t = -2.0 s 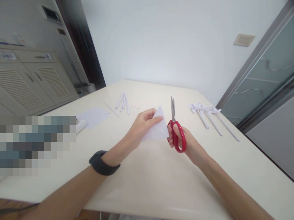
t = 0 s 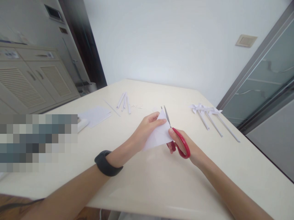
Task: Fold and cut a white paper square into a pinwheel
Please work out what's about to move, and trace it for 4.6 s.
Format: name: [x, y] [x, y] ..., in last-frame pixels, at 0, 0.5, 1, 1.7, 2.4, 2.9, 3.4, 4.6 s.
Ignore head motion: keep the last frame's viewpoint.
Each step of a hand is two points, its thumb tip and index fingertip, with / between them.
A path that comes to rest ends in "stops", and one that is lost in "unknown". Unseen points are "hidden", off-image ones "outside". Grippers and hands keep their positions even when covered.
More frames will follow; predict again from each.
red-handled scissors: [172, 131] [173, 130] [180, 121] [180, 122] [171, 137] [176, 143] stops
white paper square: [159, 133] [160, 132] [161, 131] [160, 122] [164, 123] [166, 127] [172, 132] [166, 124]
left hand: [168, 120]/[168, 122] [168, 119]/[165, 124] [168, 117]/[167, 120] [167, 122]/[167, 118] [167, 125]/[168, 116] [173, 126]/[173, 123] [179, 135]/[179, 129] [180, 134]/[179, 129]
right hand: [169, 131]/[172, 146] [171, 129]/[176, 150] [172, 131]/[174, 131] [176, 131]/[176, 133] [176, 139]/[173, 138] [183, 120]/[177, 127] [182, 123]/[181, 128] [180, 125]/[181, 129]

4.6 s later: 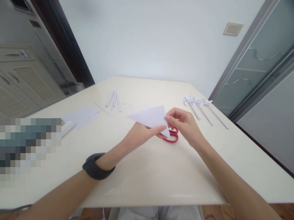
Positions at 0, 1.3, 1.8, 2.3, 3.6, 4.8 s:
red-handled scissors: [165, 136] [165, 136] [163, 134] [163, 116] [160, 123] [161, 125]
white paper square: [153, 118] [151, 114] [146, 111] [132, 105] stops
left hand: [167, 126]/[167, 122] [162, 119]/[161, 118] [159, 115]/[156, 117] [148, 108]/[146, 114] [148, 108]/[146, 123] [147, 108]/[146, 121]
right hand: [167, 117]/[168, 122] [168, 119]/[166, 123] [166, 132]/[170, 133] [164, 120]/[165, 127] [157, 127]/[159, 137] [159, 125]/[152, 139]

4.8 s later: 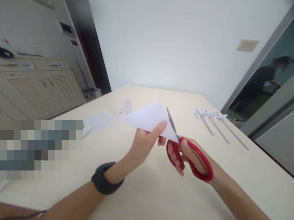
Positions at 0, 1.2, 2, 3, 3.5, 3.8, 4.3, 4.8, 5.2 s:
red-handled scissors: [180, 142] [179, 142] [179, 143] [178, 143] [181, 135] [188, 127] [182, 138] [178, 146] [178, 146]
white paper square: [151, 119] [151, 119] [151, 121] [150, 121] [150, 122] [157, 123] [176, 143] [177, 132] [172, 131]
left hand: [166, 122]/[164, 135] [166, 122]/[165, 134] [161, 118]/[159, 126] [161, 118]/[159, 124] [161, 119]/[160, 127] [169, 125]/[162, 140] [175, 137]/[186, 129] [171, 131]/[181, 119] [168, 135]/[176, 122]
right hand: [178, 141]/[168, 154] [176, 142]/[171, 158] [173, 146]/[178, 158] [173, 142]/[175, 165] [179, 135]/[176, 156] [185, 127]/[182, 140] [183, 145]/[180, 146] [183, 131]/[178, 134] [182, 132]/[183, 136]

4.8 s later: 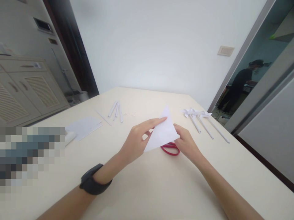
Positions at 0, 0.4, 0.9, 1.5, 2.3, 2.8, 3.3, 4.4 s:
white paper square: [163, 133] [159, 132] [161, 130] [162, 133] [157, 132] [164, 138] [153, 138] [159, 133]
left hand: [157, 133]/[166, 120] [155, 136]/[163, 123] [164, 139]/[160, 120] [163, 138]/[164, 128] [158, 137]/[158, 129] [163, 138]/[164, 138] [156, 131]/[160, 128] [162, 142]/[163, 132]
right hand: [170, 131]/[165, 135] [169, 132]/[170, 136] [170, 132]/[173, 136] [168, 131]/[171, 137] [168, 136]/[169, 138] [168, 133]/[166, 129] [164, 138]/[155, 132] [174, 138]/[162, 131]

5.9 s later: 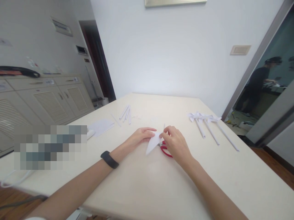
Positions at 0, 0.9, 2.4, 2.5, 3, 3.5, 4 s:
white paper square: [153, 141] [162, 140] [159, 139] [159, 139] [158, 136] [159, 140] [157, 137]
left hand: [156, 134]/[158, 131] [158, 134]/[159, 133] [155, 132]/[156, 132] [155, 132]/[156, 132] [154, 131]/[154, 130] [156, 134]/[156, 133] [161, 139]/[163, 134]
right hand: [170, 139]/[161, 139] [168, 135]/[168, 131] [164, 133]/[165, 132] [164, 132]/[165, 132] [162, 135]/[164, 138] [165, 137]/[166, 134] [164, 136]/[167, 135]

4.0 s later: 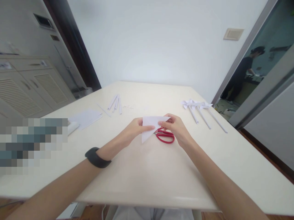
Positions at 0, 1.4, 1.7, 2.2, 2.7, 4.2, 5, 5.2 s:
left hand: [156, 127]/[157, 122] [154, 129]/[152, 133] [154, 129]/[154, 129] [156, 128]/[157, 128] stops
right hand: [160, 123]/[162, 122] [177, 117]/[179, 121] [159, 130]/[159, 131] [157, 129]/[159, 133] [155, 129]/[156, 134] [167, 123]/[168, 127] [158, 126]/[158, 129] [159, 124]/[160, 128]

